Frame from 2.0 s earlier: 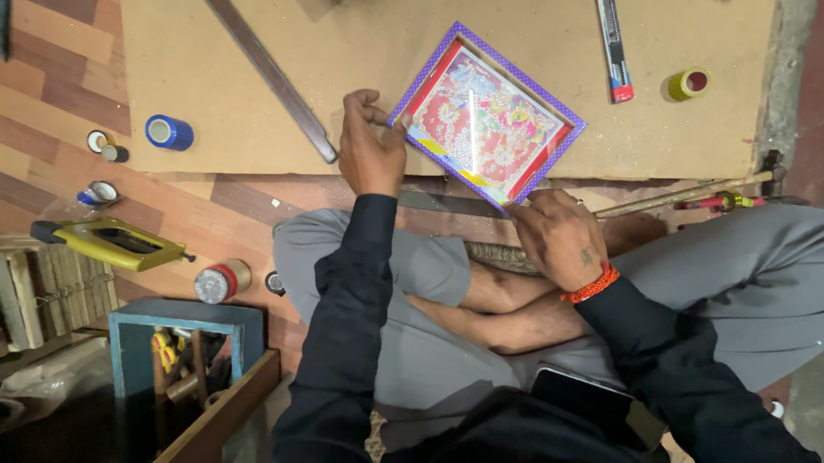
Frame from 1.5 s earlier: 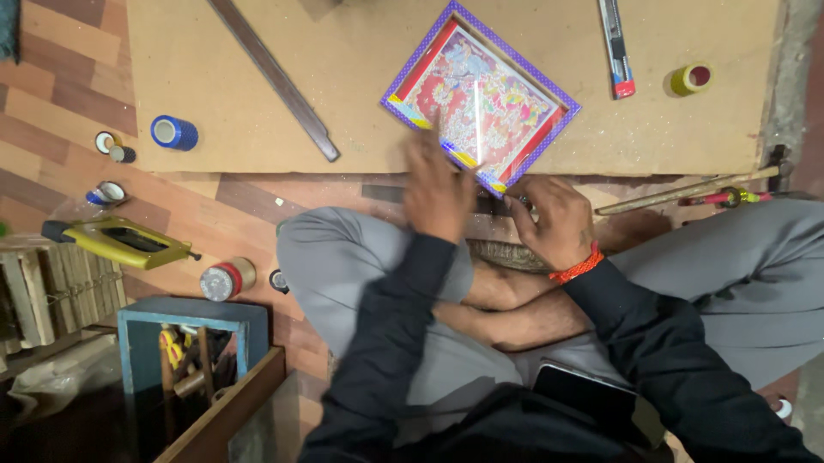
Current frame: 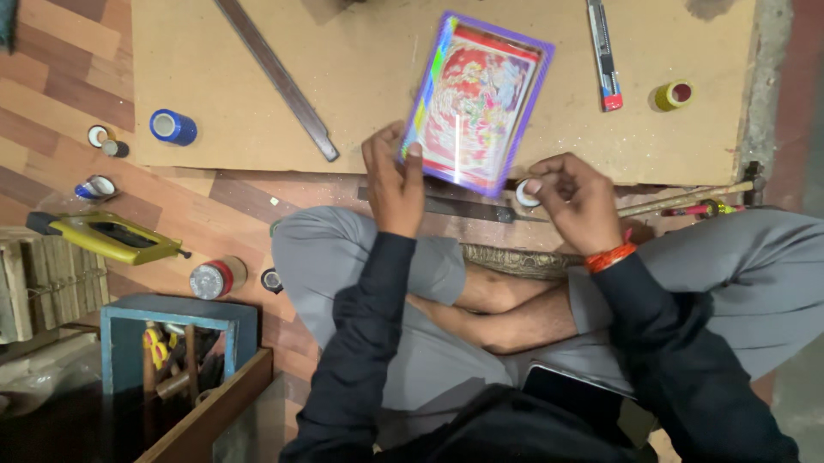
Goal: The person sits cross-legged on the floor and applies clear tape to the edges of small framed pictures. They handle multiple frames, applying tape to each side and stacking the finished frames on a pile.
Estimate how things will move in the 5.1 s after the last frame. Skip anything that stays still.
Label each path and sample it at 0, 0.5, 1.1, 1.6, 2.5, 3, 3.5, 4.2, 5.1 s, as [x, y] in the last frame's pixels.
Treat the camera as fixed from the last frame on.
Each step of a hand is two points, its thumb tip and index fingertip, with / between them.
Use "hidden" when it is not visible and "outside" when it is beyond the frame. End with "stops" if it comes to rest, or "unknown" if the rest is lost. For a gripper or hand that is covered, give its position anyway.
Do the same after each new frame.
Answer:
purple-bordered framed picture: [476, 104] [479, 107] [485, 96] [495, 94] [501, 97] [498, 88] [496, 92] [499, 82] [489, 85]
small gold holographic tape roll: [528, 193] [516, 182] [496, 190] hidden hidden [502, 204] [507, 195] [572, 98] [518, 172]
left hand: [415, 145]/[400, 130] [432, 153]/[412, 128] [486, 199]/[483, 193] [408, 119]/[400, 119] [418, 117]/[386, 95] [487, 185]/[452, 126] [470, 210]/[482, 160] [453, 172]/[434, 149] [500, 177]/[497, 156]
right hand: [533, 186]/[537, 173] [515, 191]/[529, 170] [501, 201]/[504, 195] [484, 203]/[479, 188] [489, 203]/[479, 187] [494, 198]/[494, 191] [497, 193]/[497, 183] [581, 86]/[586, 79] [522, 181]/[533, 155]

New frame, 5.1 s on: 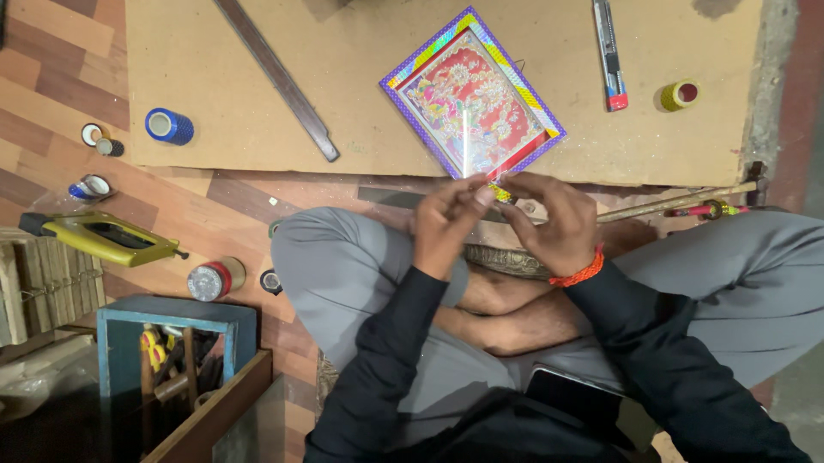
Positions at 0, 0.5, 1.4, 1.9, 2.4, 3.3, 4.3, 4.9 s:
purple-bordered framed picture: [472, 103] [472, 103] [468, 118] [467, 118] [463, 121] [471, 118] [471, 118] [482, 118]
small gold holographic tape roll: [501, 193] [506, 212] hidden hidden [489, 228] [531, 174] [493, 197] hidden
left hand: [483, 197]/[481, 175] [427, 133]/[424, 123] [383, 96]/[375, 99] [385, 96]/[348, 66] [474, 201]/[442, 146] [452, 223]/[446, 192] [484, 214]/[477, 201] [395, 152]/[387, 152]
right hand: [504, 203]/[514, 178] [494, 209]/[497, 203] [480, 223]/[475, 207] [478, 224]/[474, 210] [479, 222]/[481, 217] [542, 166]/[545, 163] [498, 211]/[500, 204] [491, 224]/[482, 210]

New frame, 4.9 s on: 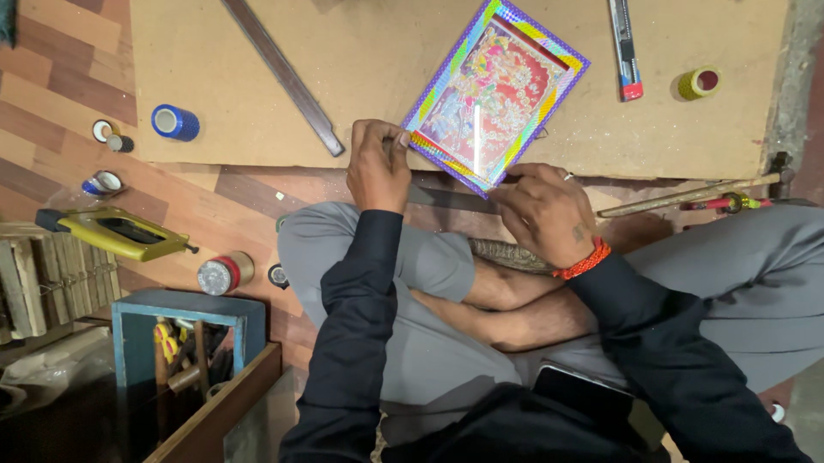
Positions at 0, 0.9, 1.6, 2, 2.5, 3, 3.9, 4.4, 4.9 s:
purple-bordered framed picture: [494, 95] [493, 96] [485, 97] [483, 100] [484, 99] [467, 107] outside outside outside
small gold holographic tape roll: hidden hidden hidden [519, 213] [519, 184] [543, 165] [561, 134] [564, 126] [564, 126]
left hand: [404, 135]/[395, 135] [405, 128]/[368, 102] [475, 204]/[467, 161] [478, 218]/[477, 176] [480, 209]/[446, 187] [465, 195]/[453, 193] outside outside outside
right hand: [503, 208]/[493, 193] [497, 208]/[489, 196] [498, 203]/[501, 193] [500, 204]/[501, 193] [525, 173]/[531, 165] [551, 156]/[555, 148] [566, 129]/[569, 113] [516, 16]/outside outside

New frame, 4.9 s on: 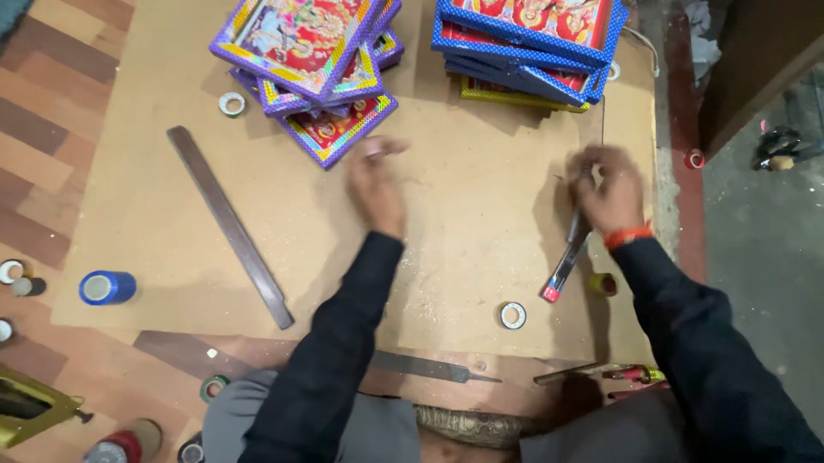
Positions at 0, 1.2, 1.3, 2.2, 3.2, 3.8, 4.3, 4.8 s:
small gold holographic tape roll: [512, 315] [512, 315] [512, 315] [514, 310] [527, 410] [491, 388] [463, 384] [456, 379]
blue-bordered framed picture: [533, 15] [465, 124] [456, 156] [404, 227] [438, 222] [438, 222] [438, 222] [436, 214]
stack of blue and yellow framed pictures: [525, 75] [466, 223] [455, 255] [415, 340] [387, 358] stops
silver-white glass cutter: [583, 206] [563, 167] stops
utility knife with red end: [568, 260] [557, 222] stops
left hand: [371, 138]/[389, 139] [376, 145]/[373, 129] [362, 173]/[368, 162] [310, 196]/[329, 185] [372, 309]/[374, 289] [480, 389]/[466, 352] [441, 365]/[442, 360] [334, 161]/[330, 161]
right hand: [578, 168]/[580, 154] [408, 316]/[436, 270] [398, 347]/[426, 298] [508, 302]/[512, 281] [522, 388]/[538, 374] [493, 376]/[500, 380] [468, 373]/[480, 377] [446, 354]/[440, 332]

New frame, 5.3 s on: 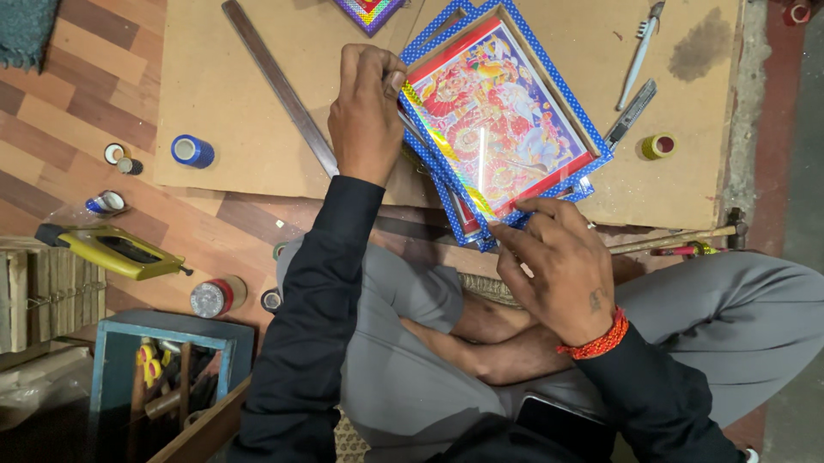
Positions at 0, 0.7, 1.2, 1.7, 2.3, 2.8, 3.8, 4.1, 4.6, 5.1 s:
small gold holographic tape roll: hidden hidden [526, 256] [527, 255] [582, 214] [531, 239] hidden hidden hidden hidden
blue-bordered framed picture: [502, 113] [497, 116] [497, 120] [496, 126] [491, 131] [501, 129] [507, 135] [508, 135] [505, 130] [501, 131]
left hand: [398, 71]/[391, 68] [422, 100]/[365, 32] [496, 228]/[492, 170] [480, 257]/[492, 214] [447, 239]/[425, 208] [427, 198]/[409, 181] [407, 179]/[395, 184] [398, 178]/[390, 180] [396, 154]/[342, 126] [495, 243]/[483, 186]
right hand: [504, 254]/[494, 224] [506, 245]/[504, 235] [515, 250]/[519, 239] [518, 249]/[528, 243] [599, 198]/[620, 193] [538, 243]/[554, 224] [519, 263]/[507, 245] [515, 268]/[500, 246] [508, 262]/[496, 244] [511, 258]/[511, 256]

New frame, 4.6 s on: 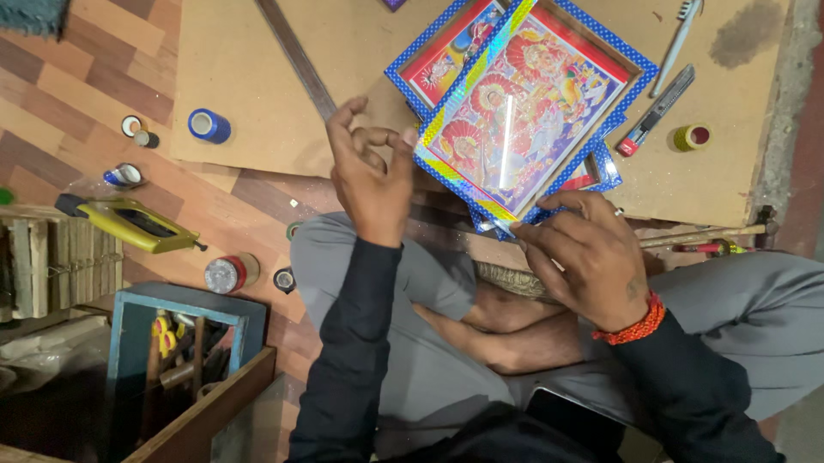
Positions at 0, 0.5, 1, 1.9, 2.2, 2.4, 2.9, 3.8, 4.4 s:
small gold holographic tape roll: hidden hidden hidden [598, 209] [589, 216] [571, 243] [558, 238] hidden hidden
left hand: [414, 128]/[360, 97] [514, 226]/[506, 164] [480, 261]/[495, 205] [432, 174]/[416, 136] [450, 171]/[428, 137] [535, 252]/[538, 207] [540, 254]/[534, 244] [412, 99]/[401, 104] [408, 82]/[355, 40]
right hand: [527, 247]/[516, 227] [529, 242]/[530, 240] [519, 239]/[523, 237] [611, 200]/[620, 187] [589, 215]/[609, 192] [567, 249]/[589, 229] [563, 249]/[567, 246] [555, 255]/[547, 235] [548, 251]/[542, 233]

